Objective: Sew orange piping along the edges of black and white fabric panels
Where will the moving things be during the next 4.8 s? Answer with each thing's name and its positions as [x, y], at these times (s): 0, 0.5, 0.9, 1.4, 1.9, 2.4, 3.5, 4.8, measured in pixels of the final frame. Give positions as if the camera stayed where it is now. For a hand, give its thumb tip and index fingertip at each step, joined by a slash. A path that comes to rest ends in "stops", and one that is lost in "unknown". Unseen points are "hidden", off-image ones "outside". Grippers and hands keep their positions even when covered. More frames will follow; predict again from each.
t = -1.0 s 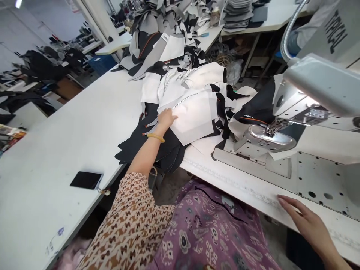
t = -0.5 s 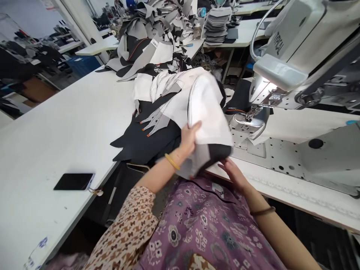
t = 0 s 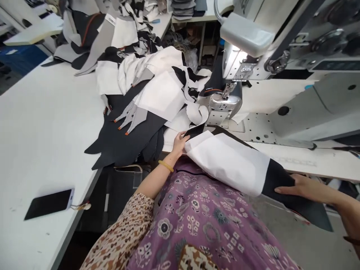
black and white fabric panel: [236, 164] [229, 154] [230, 150] [219, 136] [225, 131] [233, 131] [237, 131] [255, 129]
left hand: [190, 134]/[187, 133] [212, 131]/[210, 130] [218, 119]/[216, 120] [202, 93]/[200, 101] [215, 106]/[213, 97] [219, 109]/[219, 105] [220, 109]/[226, 102] [225, 110]/[225, 114]
right hand: [281, 191]/[280, 184] [219, 127]/[216, 126] [217, 126]/[219, 128] [205, 107]/[206, 111] [224, 106]/[231, 114] [237, 92]/[244, 100] [234, 91]/[233, 97] [279, 147]/[275, 154]

